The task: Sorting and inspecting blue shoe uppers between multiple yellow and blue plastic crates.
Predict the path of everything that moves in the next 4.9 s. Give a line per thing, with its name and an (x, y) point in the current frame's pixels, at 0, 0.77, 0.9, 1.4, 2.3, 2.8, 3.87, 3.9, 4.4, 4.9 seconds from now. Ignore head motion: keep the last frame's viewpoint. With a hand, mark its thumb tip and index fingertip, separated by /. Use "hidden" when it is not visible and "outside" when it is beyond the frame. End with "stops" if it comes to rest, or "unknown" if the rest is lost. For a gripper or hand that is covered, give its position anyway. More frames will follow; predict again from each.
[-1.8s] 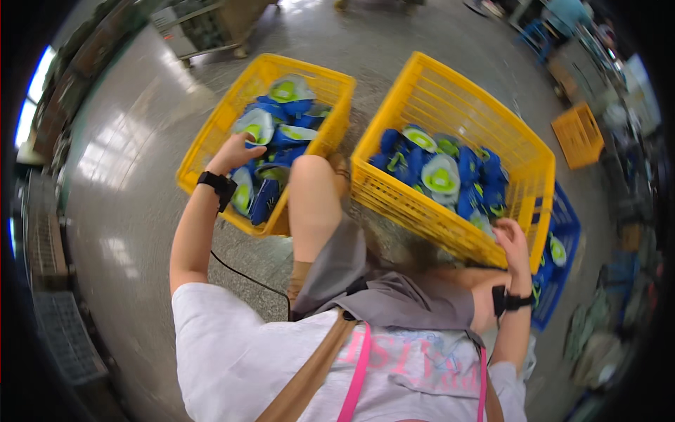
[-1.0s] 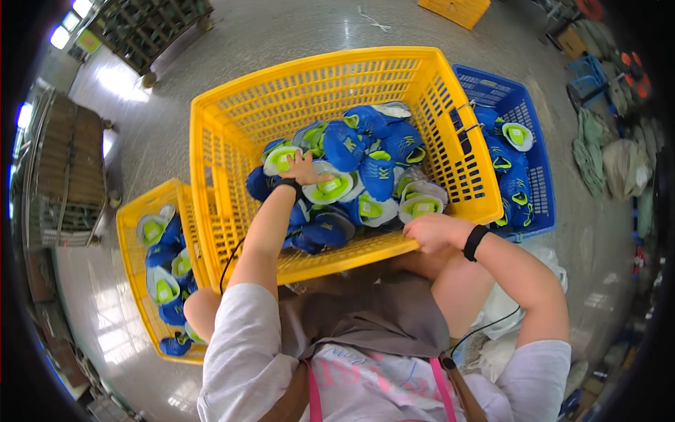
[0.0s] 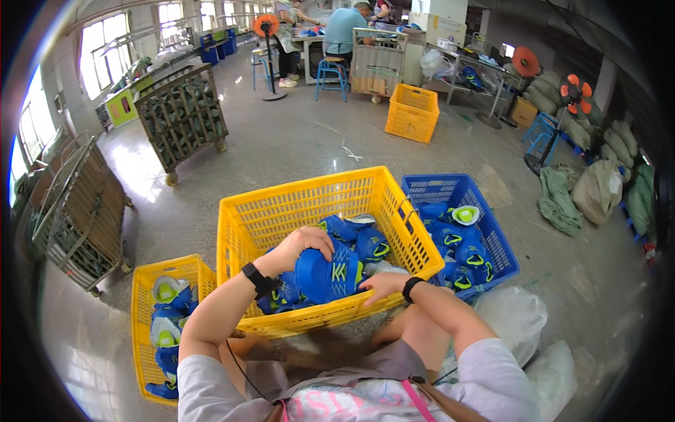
blue shoe upper: (325, 272) (318, 344) (316, 346) (322, 329) (285, 280) (287, 283) (129, 298) (125, 296) (167, 315) hidden
blue shoe upper: (340, 269) (354, 328) (345, 333) (339, 315) (365, 269) (362, 281) (470, 273) (470, 273) hidden hidden
left hand: (324, 265)/(328, 259) (338, 320)/(342, 289) (324, 316)/(332, 293) (350, 351)/(351, 323) (273, 299)/(269, 280) (270, 300)/(263, 282) (114, 289)/(112, 287) (106, 287)/(105, 284) (167, 324)/(157, 314) (300, 263)/(285, 240)
right hand: (369, 305)/(363, 293) (349, 334)/(335, 320) (350, 330)/(337, 319) (359, 304)/(340, 309) (401, 264)/(378, 259) (389, 276)/(371, 269) (477, 251)/(478, 244) (480, 254)/(480, 247) (415, 270)/(413, 254) (393, 312)/(386, 309)

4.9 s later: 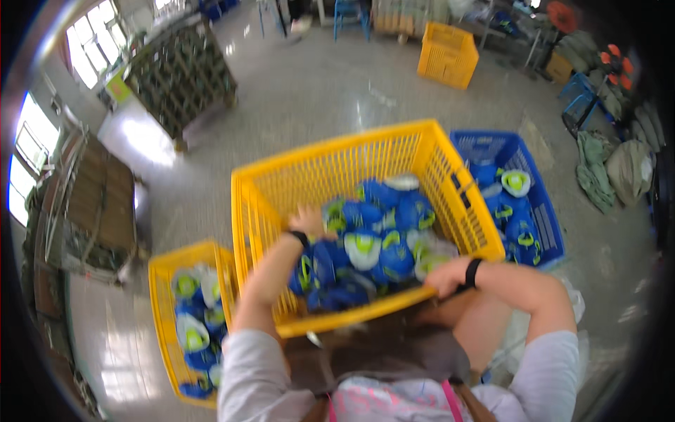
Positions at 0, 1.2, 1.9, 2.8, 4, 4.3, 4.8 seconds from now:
blue shoe upper: hidden (348, 236) (319, 366) (328, 368) (322, 412) (293, 379) (136, 397)
bunch of blue shoe uppers: (337, 216) (339, 184) (329, 292) (388, 345) (371, 350) (379, 315) (222, 313)
left hand: (335, 238)/(316, 209) (334, 201)/(335, 178) (290, 326)/(302, 296) (362, 332)/(369, 288) (297, 385)/(266, 382) (253, 357)/(232, 367) (99, 403)/(101, 396)
right hand: (442, 301)/(433, 294) (432, 290)/(426, 285) (441, 282)/(421, 247) (412, 351)/(408, 306) (396, 334)/(368, 332) (407, 320)/(382, 316) (233, 305)/(233, 299)

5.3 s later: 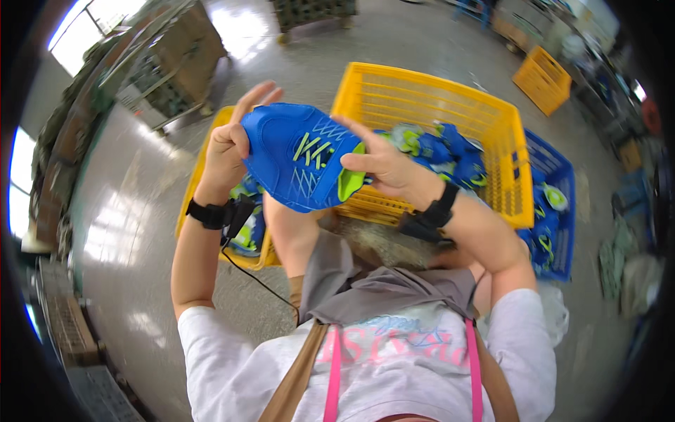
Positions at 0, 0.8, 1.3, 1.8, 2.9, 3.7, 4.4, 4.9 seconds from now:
large yellow plastic crate: (430, 146) (430, 153) (430, 157) (429, 160) (459, 158) (448, 156) (432, 153) (425, 149)
bunch of blue shoe uppers: hidden (431, 141) (425, 151) (452, 124) (552, 181) (533, 182) stops
blue shoe upper: hidden (471, 169) (471, 169) (471, 169) (471, 169) (469, 175) (482, 167) (467, 189)
bunch of blue shoe uppers: hidden hidden (465, 144) (465, 144) (465, 144) (465, 144) (506, 139) (492, 148)
left hand: (264, 139)/(250, 157) (413, 153)/(430, 132) (416, 163)/(419, 139) (457, 115)/(456, 116) (448, 163)/(442, 163) (468, 166)/(446, 156) (487, 155)/(480, 133) (431, 120)/(471, 142)
right hand: (352, 149)/(334, 119) (530, 222)/(540, 194) (519, 217)/(518, 205) (510, 207)/(518, 191) (576, 186)/(580, 190) (519, 212)/(519, 204) (508, 202)/(519, 188) (482, 205)/(491, 180)

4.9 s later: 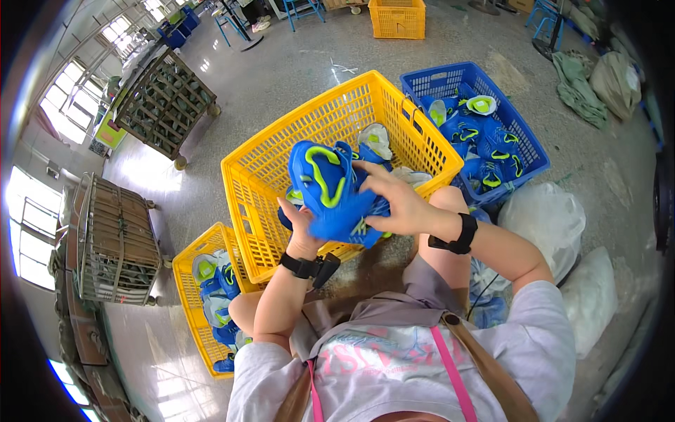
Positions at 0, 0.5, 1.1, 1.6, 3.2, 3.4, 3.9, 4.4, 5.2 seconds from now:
large yellow plastic crate: (337, 169) (337, 169) (337, 169) (337, 169) (337, 169) (337, 169) (336, 183) (335, 187) (335, 174)
blue shoe upper: (346, 219) (347, 237) (323, 256) (287, 219) (194, 297) (203, 275) hidden hidden hidden
bunch of blue shoe uppers: (325, 177) (336, 194) (376, 233) (405, 171) hidden hidden hidden hidden hidden
pair of blue shoe uppers: hidden hidden hidden hidden hidden hidden (298, 225) (308, 224) (308, 179)
left hand: (270, 194)/(328, 168) (334, 239)/(341, 203) (317, 254)/(332, 217) (265, 232)/(271, 222) (170, 307)/(166, 322) (177, 249)/(166, 247) (300, 189)/(294, 176) (311, 236)/(301, 216) (292, 183)/(289, 178)
right hand: (371, 221)/(358, 195) (387, 239)/(392, 234) (390, 207)/(367, 201) (404, 175)/(396, 168) (467, 136)/(468, 134) (457, 151)/(455, 134) (444, 174)/(438, 151) (446, 175)/(439, 153) (432, 171)/(435, 152)

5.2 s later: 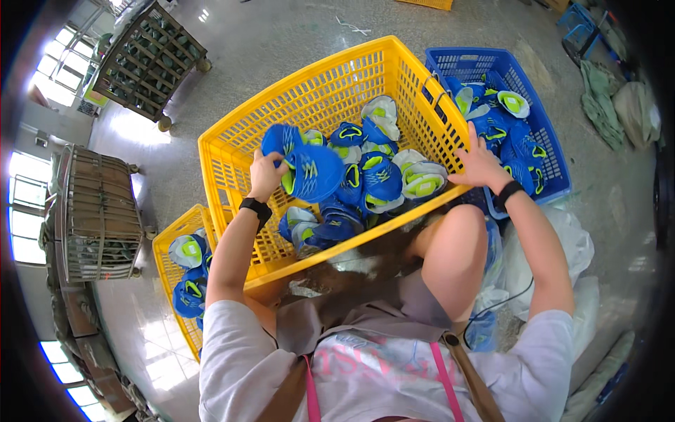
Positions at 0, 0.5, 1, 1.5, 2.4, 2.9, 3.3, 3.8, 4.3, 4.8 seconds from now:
pair of blue shoe uppers: (304, 164) (327, 186) (362, 235) (468, 150) (447, 168) (499, 105) (499, 105) (499, 105) hidden hidden
blue shoe upper: hidden hidden hidden (323, 193) (391, 114) hidden hidden hidden hidden hidden
pair of blue shoe uppers: hidden hidden hidden (328, 201) (328, 201) (347, 196) (350, 187) (324, 212) (353, 229) (188, 254)
left hand: (284, 167)/(281, 160) (265, 198)/(264, 174) (323, 190)/(332, 159) (313, 197)/(314, 182) (363, 117)/(364, 105) (337, 230)/(339, 195) (336, 181)/(333, 163) (350, 218)/(351, 168) (324, 273)/(292, 230) (160, 272)/(159, 277)
right hand: (453, 177)/(459, 154) (376, 221)/(371, 180) (404, 220)/(378, 197) (503, 148)/(475, 140) (452, 130)/(444, 116) (522, 95)/(531, 85) (396, 167)/(376, 145) (371, 236)/(345, 134) (358, 226)/(364, 198) (385, 222)/(381, 211)

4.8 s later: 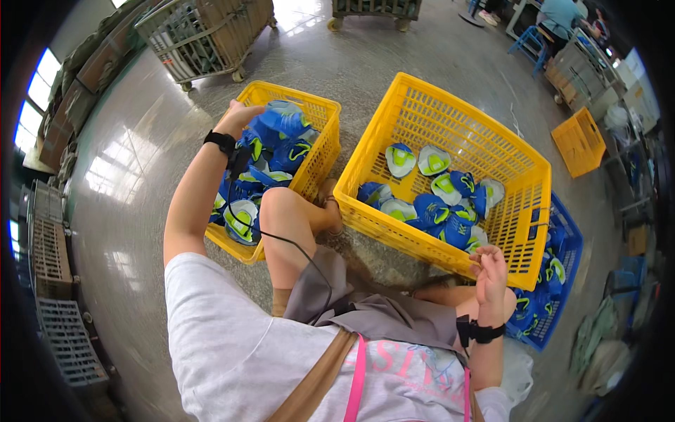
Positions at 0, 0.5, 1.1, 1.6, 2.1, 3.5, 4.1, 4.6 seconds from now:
large yellow plastic crate: (448, 181) (445, 186) (446, 196) (455, 190) (452, 184) stops
blue shoe upper: hidden (383, 191) (371, 211) (489, 211) (470, 264) (505, 243) (322, 84) (218, 103)
blue shoe upper: hidden (404, 211) (397, 225) (528, 184) (515, 294) (494, 292) (569, 254) hidden
left hand: (262, 106)/(248, 108) (408, 184)/(413, 167) (388, 211)/(385, 204) (483, 186)/(498, 183) (475, 250)/(486, 238) (506, 202)/(512, 193) (326, 67)/(308, 45) (199, 93)/(197, 93)
right hand: (484, 255)/(486, 246) (450, 264)/(461, 259) (450, 270)/(455, 264) (456, 257)/(461, 241) (504, 276)/(543, 213) (503, 274)/(492, 259) (580, 276)/(563, 275) (552, 255)/(546, 250)

